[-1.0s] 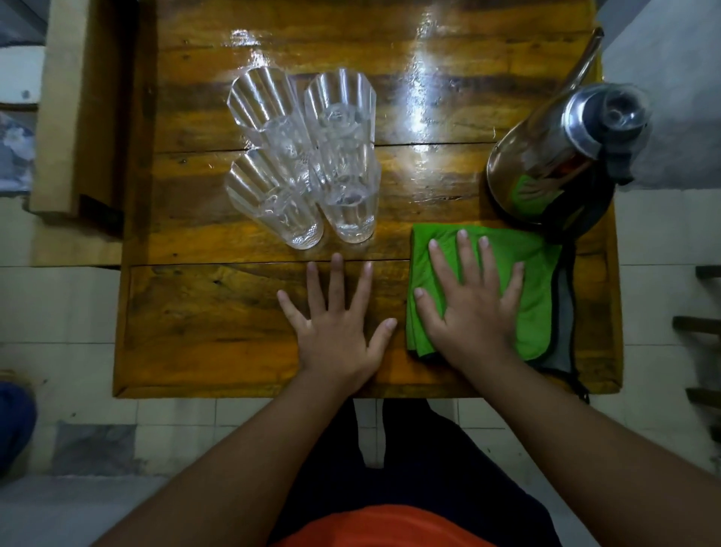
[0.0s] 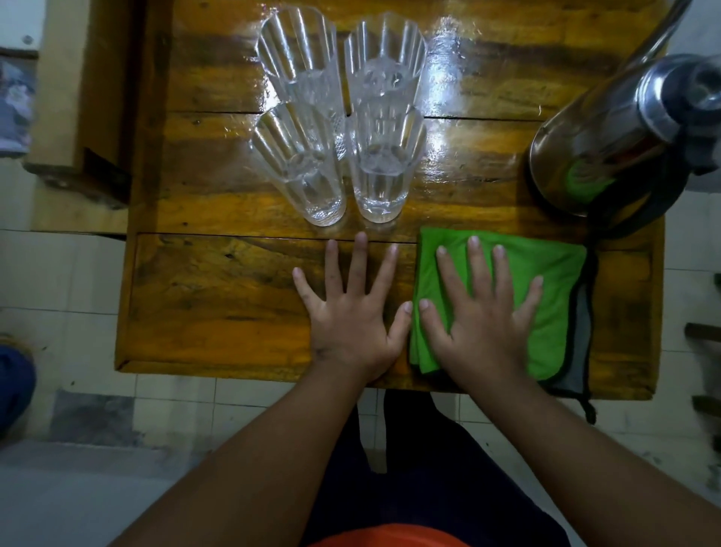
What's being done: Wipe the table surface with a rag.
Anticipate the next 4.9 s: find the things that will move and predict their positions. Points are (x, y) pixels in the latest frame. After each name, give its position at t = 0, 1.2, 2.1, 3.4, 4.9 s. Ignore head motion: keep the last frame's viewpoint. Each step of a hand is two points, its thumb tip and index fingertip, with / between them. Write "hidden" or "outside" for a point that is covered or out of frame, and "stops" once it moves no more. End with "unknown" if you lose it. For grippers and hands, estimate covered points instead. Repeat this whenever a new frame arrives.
green folded rag: (501, 310) (456, 326) (401, 322) (342, 308) (337, 312)
left hand: (405, 303)/(387, 248) (361, 294)/(330, 239) (304, 290)/(285, 242) (239, 280)/(215, 232) (232, 281)/(196, 228)
right hand: (426, 297)/(446, 246) (387, 321)/(405, 269) (333, 331)/(347, 271) (277, 315)/(289, 261) (278, 319)/(290, 264)

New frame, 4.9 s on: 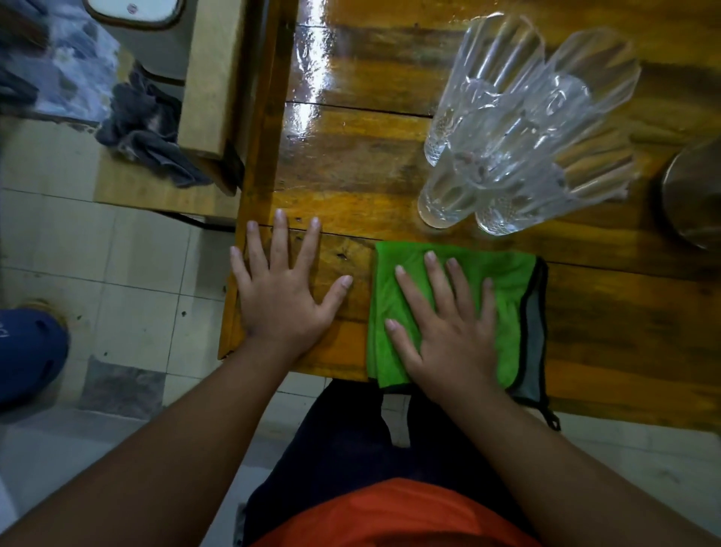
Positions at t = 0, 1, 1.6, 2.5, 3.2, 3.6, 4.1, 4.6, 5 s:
green folded rag: (456, 320) (534, 338) (578, 312) (615, 318) (611, 259) (613, 346) (654, 352) (697, 319) (712, 348)
left hand: (344, 278)/(310, 222) (427, 292)/(411, 235) (439, 300)/(425, 245) (506, 309)/(492, 254) (502, 311)/(490, 255) (505, 309)/(493, 254) (513, 300)/(500, 246) (605, 306)/(596, 252) (604, 308)/(598, 251)
right hand: (392, 321)/(406, 267) (470, 337)/(484, 283) (509, 309)/(526, 254) (552, 303)/(581, 253) (550, 251)/(575, 200) (546, 344)/(566, 292) (584, 343)/(608, 290) (628, 314)/(657, 259) (646, 333)/(681, 280)

